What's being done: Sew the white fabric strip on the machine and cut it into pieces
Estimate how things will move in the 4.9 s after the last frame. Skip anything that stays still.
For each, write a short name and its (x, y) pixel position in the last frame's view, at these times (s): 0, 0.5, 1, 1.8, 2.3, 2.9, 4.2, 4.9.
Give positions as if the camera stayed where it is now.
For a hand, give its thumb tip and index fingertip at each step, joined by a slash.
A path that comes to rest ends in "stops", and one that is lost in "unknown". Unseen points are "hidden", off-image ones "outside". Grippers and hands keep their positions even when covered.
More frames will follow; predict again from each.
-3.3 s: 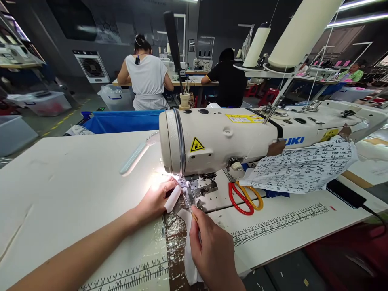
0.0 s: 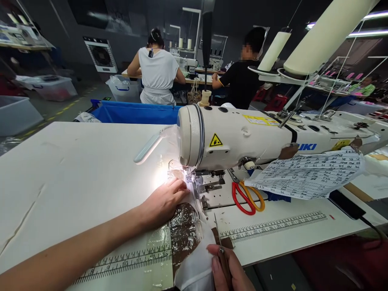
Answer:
white fabric strip: (204, 238) (195, 238) (191, 234) (181, 231) (186, 223) (183, 217) stops
metal awl with wooden handle: hidden (216, 236) (209, 223) (196, 222) (205, 222) (200, 208) stops
left hand: (181, 193)/(189, 194) (183, 192)/(188, 192) (182, 192)/(189, 192) (186, 195)/(183, 198) (185, 184)/(186, 190) (188, 183)/(187, 190) stops

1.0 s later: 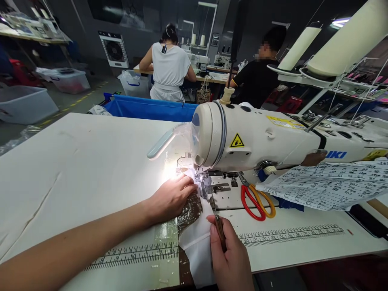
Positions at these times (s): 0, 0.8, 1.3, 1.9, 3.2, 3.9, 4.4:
white fabric strip: (199, 234) (189, 230) (194, 222) (192, 216) stops
metal awl with wooden handle: (218, 225) (206, 223) (214, 224) (210, 209) (209, 209) stops
left hand: (192, 191)/(197, 191) (195, 194)/(191, 197) (194, 183)/(194, 189) (197, 182)/(196, 189) (198, 182)/(194, 187) (198, 181)/(193, 188) (195, 184)/(195, 186)
right hand: (213, 224)/(206, 221) (201, 226)/(195, 216) (214, 233)/(207, 221) (216, 215)/(207, 204) stops

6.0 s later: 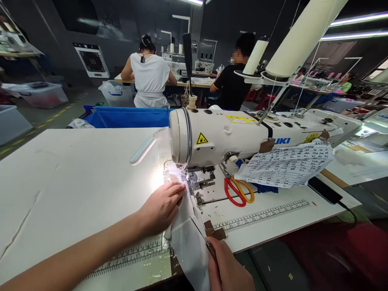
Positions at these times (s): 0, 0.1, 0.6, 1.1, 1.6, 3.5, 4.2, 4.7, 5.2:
white fabric strip: (187, 234) (187, 234) (189, 228) (189, 226) (184, 219) (182, 185) (175, 178) (172, 176) (173, 175)
metal awl with wooden handle: hidden (208, 244) (203, 232) (197, 222) (190, 214) hidden hidden (193, 225) (188, 201)
left hand: (178, 201)/(189, 191) (178, 201)/(188, 191) (182, 203)/(188, 191) (182, 211)/(189, 194) (180, 208)/(187, 195) (184, 210)/(189, 196) (185, 210)/(188, 198) (180, 200)/(181, 199) (178, 198)/(183, 195)

